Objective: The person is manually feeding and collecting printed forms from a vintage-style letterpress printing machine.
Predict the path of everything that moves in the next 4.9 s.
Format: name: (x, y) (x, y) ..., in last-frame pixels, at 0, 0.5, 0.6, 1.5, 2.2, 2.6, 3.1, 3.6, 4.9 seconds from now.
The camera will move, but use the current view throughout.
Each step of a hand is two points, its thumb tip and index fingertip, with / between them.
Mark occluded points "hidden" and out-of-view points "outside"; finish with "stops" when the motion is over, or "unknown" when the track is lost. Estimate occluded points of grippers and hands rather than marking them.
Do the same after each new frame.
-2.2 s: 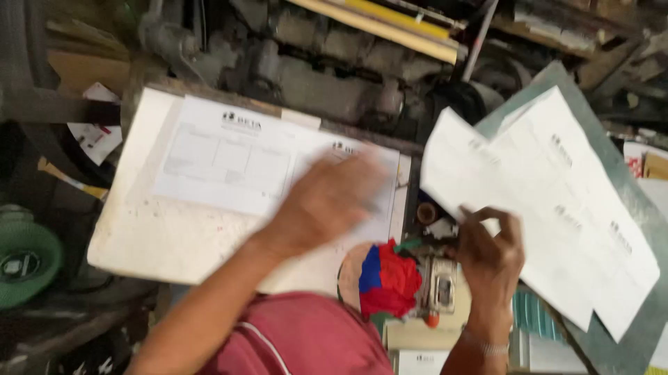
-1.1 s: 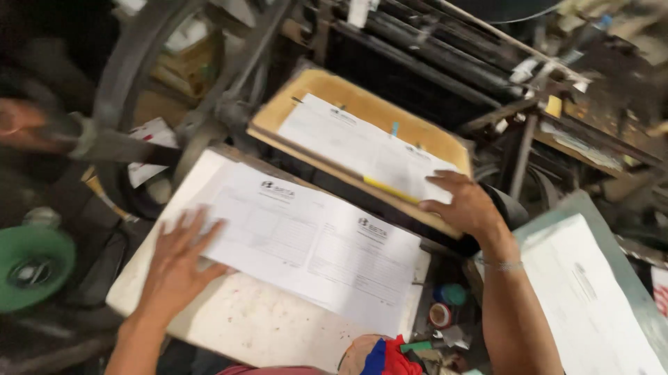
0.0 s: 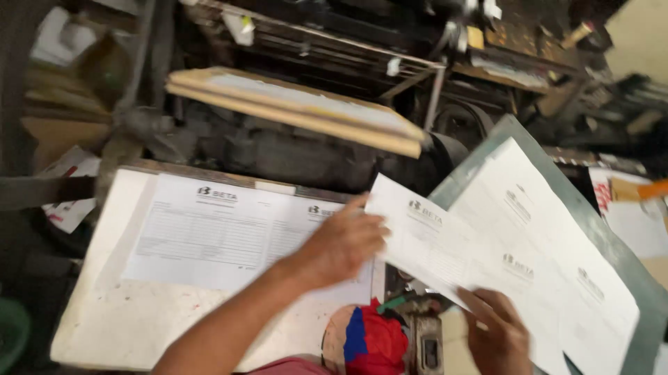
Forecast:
white BETA form sheet: (303, 102) (277, 188) (259, 205) (246, 250) (246, 250) (246, 250) hidden hidden hidden
white BETA form sheet: (464, 260) (340, 150) (305, 139) hidden (295, 132) (276, 196) (246, 243) (260, 242) hidden
white BETA form sheet: (553, 240) (553, 240) (553, 240) (529, 272) (421, 225) (321, 140) (282, 114) hidden (250, 253)
white BETA form sheet: hidden hidden hidden hidden (502, 222) (502, 222) (502, 222) (520, 264) (280, 138)
left hand: (375, 249)/(375, 250) (209, 200)/(224, 179) (187, 229)/(204, 206) (188, 296)/(143, 239) (283, 185)/(281, 153) (186, 213)/(204, 193) (169, 303)/(138, 255) (189, 278)/(147, 227) (159, 287)/(169, 256)
right hand: (464, 308)/(458, 290) (402, 185)/(398, 181) (383, 169)/(381, 165) (492, 300)/(497, 288) (488, 304)/(484, 293) (403, 177)/(395, 174) (369, 219)/(370, 188) (485, 295)/(500, 280) (366, 161)/(361, 148)

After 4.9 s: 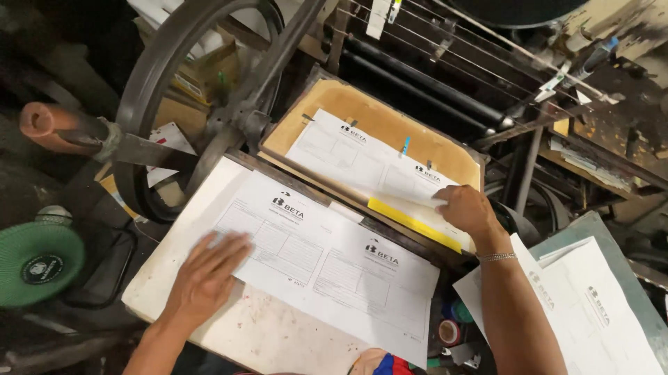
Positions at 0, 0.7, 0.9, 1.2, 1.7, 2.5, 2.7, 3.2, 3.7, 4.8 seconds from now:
white BETA form sheet: (326, 266) (345, 257) (345, 257) (345, 257) (345, 257) hidden hidden hidden hidden hidden
white BETA form sheet: (371, 167) hidden hidden hidden (376, 208) (337, 255) (337, 255) (337, 255) (337, 255) hidden
white BETA form sheet: (558, 318) outside outside (552, 344) (445, 191) hidden hidden hidden (357, 179) (338, 260)
white BETA form sheet: hidden hidden hidden hidden (570, 337) (570, 360) outside (570, 374) (443, 208) hidden
white BETA form sheet: hidden hidden hidden hidden hidden hidden hidden hidden (568, 349) (565, 374)
left hand: (231, 269)/(250, 244) (296, 281)/(292, 220) (442, 343)/(474, 318) (458, 290)/(458, 294) (292, 197)/(314, 185) (239, 267)/(226, 222) (261, 268)/(249, 211) (481, 332)/(480, 323) (311, 174)/(327, 163) (256, 256)/(245, 204)
right hand: (441, 209)/(439, 196) outside/(538, 374) outside/(530, 371) outside (486, 244)/(484, 242) (483, 349)/(510, 325) outside outside (510, 279)/(503, 272) outside/(533, 365)

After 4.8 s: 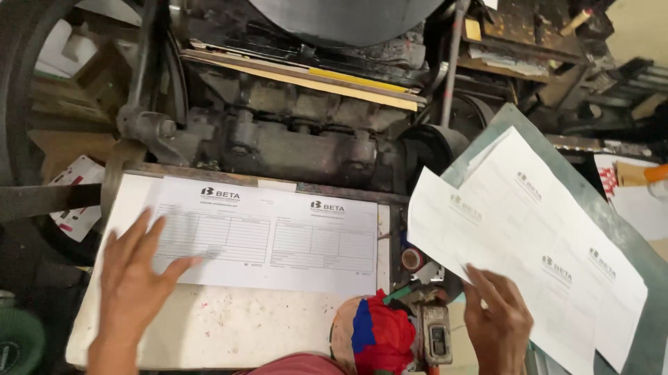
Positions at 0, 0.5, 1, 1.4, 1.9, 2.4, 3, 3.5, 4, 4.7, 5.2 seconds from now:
white BETA form sheet: hidden (293, 98) (283, 194) (247, 241) (266, 239) (266, 239) (266, 239) hidden hidden hidden hidden
white BETA form sheet: (501, 260) (424, 224) (330, 142) (295, 139) hidden hidden (283, 181) (256, 238) (261, 246) stops
white BETA form sheet: hidden (491, 203) (491, 203) (491, 203) (560, 259) (490, 261) (319, 140) (277, 127) (285, 127) (292, 126) (277, 206)
white BETA form sheet: hidden hidden hidden hidden hidden (531, 216) (531, 216) (531, 216) (522, 258) (433, 222) (301, 124)
left hand: (193, 269)/(155, 223) (316, 207)/(321, 203) (199, 212)/(218, 192) (189, 297)/(155, 250) (205, 295)/(167, 250) (394, 258)/(404, 251) (214, 187)/(230, 169) (195, 292)/(157, 234) (207, 289)/(161, 232) (303, 184)/(303, 166) (175, 228)/(193, 203)
right hand: (471, 284)/(477, 263) (487, 304)/(488, 295) (405, 174)/(400, 172) (373, 172)/(370, 149) (531, 232)/(546, 222) (439, 286)/(431, 271) (410, 181)/(407, 177) (372, 176)/(365, 149) (498, 276)/(495, 259) (498, 294)/(495, 283) (383, 154)/(380, 149)

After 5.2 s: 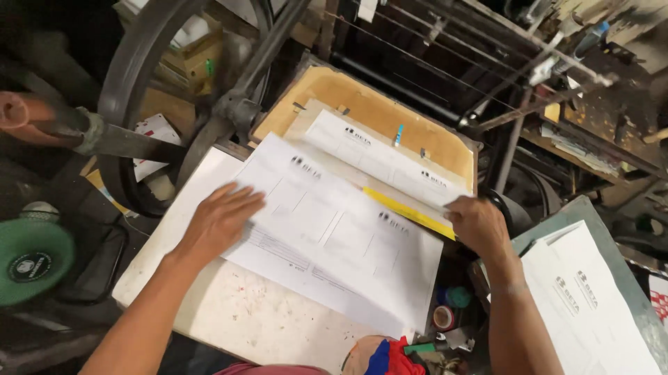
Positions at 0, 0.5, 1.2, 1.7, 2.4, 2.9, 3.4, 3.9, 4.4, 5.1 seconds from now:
white BETA form sheet: (336, 229) (313, 245) (290, 240) (290, 240) hidden hidden hidden hidden hidden hidden
white BETA form sheet: (386, 161) hidden hidden (368, 161) (297, 246) (332, 258) (332, 258) (332, 258) hidden hidden
white BETA form sheet: (584, 312) (584, 312) (528, 340) (453, 261) (361, 144) (355, 153) (349, 162) (343, 170) (310, 258) (324, 266)
white BETA form sheet: hidden hidden hidden (570, 309) (570, 309) (609, 374) (574, 362) (434, 211) (363, 157) hidden
white BETA form sheet: hidden hidden hidden hidden hidden hidden hidden (559, 338) (559, 338) outside
left hand: (237, 217)/(262, 200) (229, 279)/(214, 223) (393, 316)/(420, 285) (330, 180)/(335, 139) (219, 272)/(207, 221) (232, 275)/(213, 217) (494, 363)/(504, 354) (309, 185)/(310, 162) (217, 279)/(218, 234) (303, 278)/(300, 224)
right hand: (449, 212)/(447, 205) (455, 261)/(466, 238) outside/(497, 347) (515, 357)/(506, 337) (404, 209)/(407, 171) (531, 370)/(551, 352) outside/(507, 360) (501, 286)/(495, 277) (419, 203)/(417, 182) outside/(524, 365)

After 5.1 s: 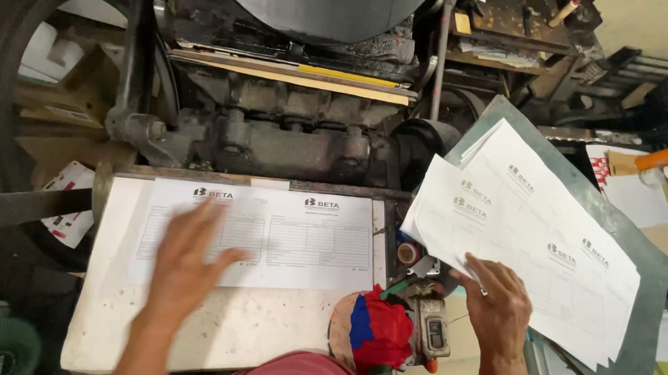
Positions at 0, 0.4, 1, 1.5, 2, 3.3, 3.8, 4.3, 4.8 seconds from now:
white BETA form sheet: hidden hidden (274, 180) (259, 235) (273, 238) hidden hidden hidden hidden
white BETA form sheet: (517, 260) (485, 240) (319, 128) (285, 98) hidden (219, 243) (198, 225) stops
white BETA form sheet: hidden hidden (484, 223) (484, 223) (514, 277) (285, 132) (283, 129) (280, 126) (278, 122)
white BETA form sheet: hidden hidden hidden hidden hidden (503, 195) (510, 205) (484, 232) (402, 182)
left hand: (246, 256)/(223, 206) (403, 234)/(402, 231) (181, 202)/(198, 181) (175, 288)/(136, 242) (217, 259)/(169, 205) (163, 279)/(168, 245) (177, 274)/(140, 233) (341, 250)/(347, 222) (260, 160)/(249, 129)
right hand: (465, 271)/(471, 256) (503, 287)/(489, 267) (394, 160)/(391, 157) (357, 183)/(352, 163) (464, 275)/(475, 261) (351, 153)/(347, 140) (515, 193)/(528, 191) (462, 268)/(450, 246) (478, 244)/(473, 240)

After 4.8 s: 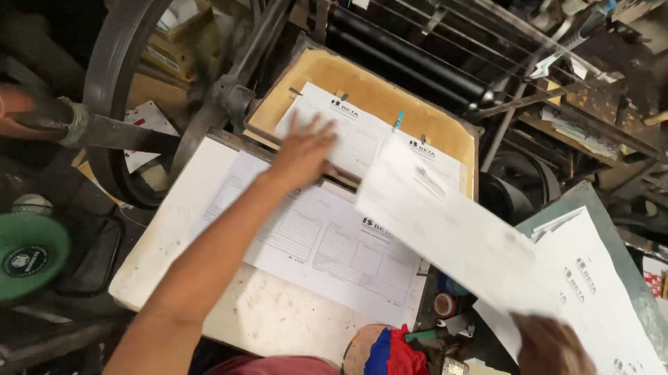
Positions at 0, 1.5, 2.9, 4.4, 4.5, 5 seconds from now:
white BETA form sheet: (365, 141) (320, 233) hidden hidden hidden hidden
white BETA form sheet: (459, 234) hidden (329, 258) (329, 258) hidden hidden
white BETA form sheet: (590, 307) (515, 329) hidden (344, 209) (325, 232) (313, 237)
white BETA form sheet: hidden (630, 348) (630, 348) (396, 156) (374, 143) hidden
left hand: (336, 170)/(336, 138) (415, 303)/(447, 293) (231, 266)/(214, 220) (248, 200)/(271, 184) (230, 229)/(248, 211) (235, 265)/(219, 218)
right hand: (521, 325)/(516, 319) (456, 325)/(451, 307) (474, 279)/(493, 259) (459, 199)/(458, 194) (444, 188)/(444, 180) (466, 294)/(488, 266)

